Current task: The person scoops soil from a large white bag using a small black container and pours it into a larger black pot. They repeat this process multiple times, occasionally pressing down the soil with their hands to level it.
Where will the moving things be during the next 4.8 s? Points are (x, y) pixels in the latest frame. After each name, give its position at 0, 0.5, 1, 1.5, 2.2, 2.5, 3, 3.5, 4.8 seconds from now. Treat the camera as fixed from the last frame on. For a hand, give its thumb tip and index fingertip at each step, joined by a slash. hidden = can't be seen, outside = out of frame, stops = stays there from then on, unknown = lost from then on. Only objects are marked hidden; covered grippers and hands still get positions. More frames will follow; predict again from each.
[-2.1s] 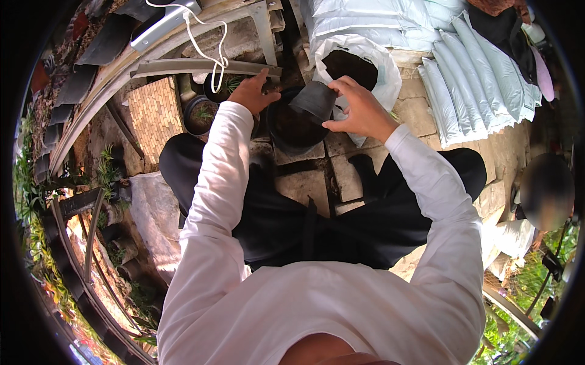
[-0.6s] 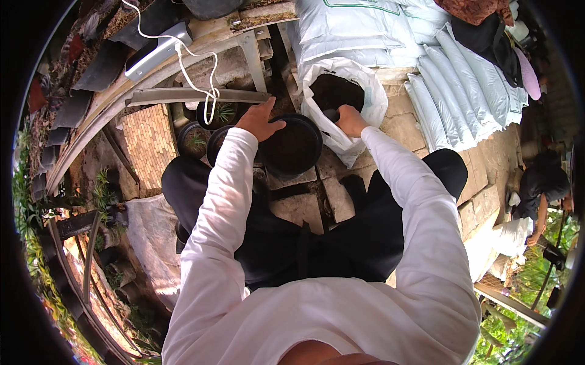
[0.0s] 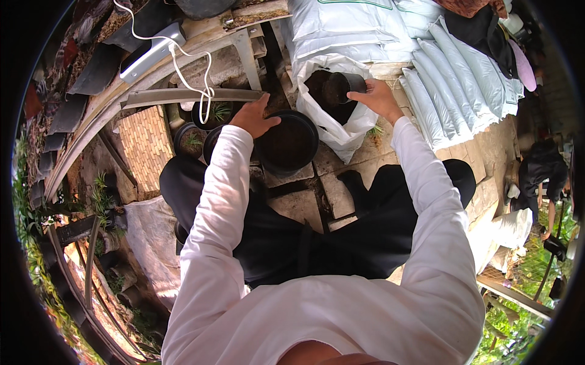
small black plastic pot: (346, 88) (349, 90) (350, 90) (311, 110) (304, 117) (295, 118) (285, 127) (291, 134) (294, 132)
left hand: (280, 121)/(266, 93) (280, 122)/(266, 94) (280, 122)/(266, 94) (271, 123)/(256, 97) (263, 125)/(249, 96) (299, 144)/(293, 91) (289, 144)/(281, 108) (295, 152)/(288, 116) (296, 150)/(288, 115)
right hand: (349, 95)/(355, 90) (354, 100)/(360, 91) (354, 103)/(361, 88) (326, 123)/(331, 91) (319, 137)/(318, 103) (309, 121)/(313, 115) (315, 143)/(326, 139) (314, 153)/(325, 147) (309, 161)/(314, 122)

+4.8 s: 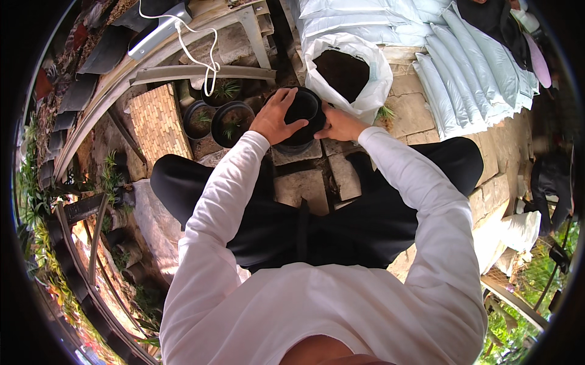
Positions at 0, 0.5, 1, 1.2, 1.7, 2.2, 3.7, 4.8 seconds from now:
left hand: (303, 126)/(295, 91) (309, 123)/(294, 90) (313, 126)/(298, 93) (308, 124)/(291, 92) (306, 121)/(291, 91) (316, 128)/(301, 97) (300, 120)/(280, 89) (313, 121)/(298, 87)

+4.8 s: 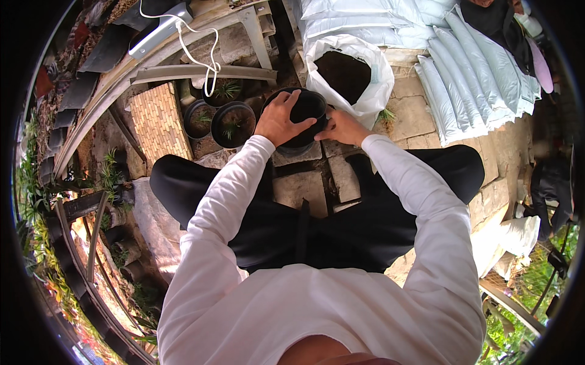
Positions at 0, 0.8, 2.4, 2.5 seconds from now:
small black plastic pot: (306, 109) (299, 118) (299, 101) (298, 102)
left hand: (314, 123)/(299, 89) (298, 139)/(293, 104) (301, 116)/(288, 85) (300, 117)/(287, 85)

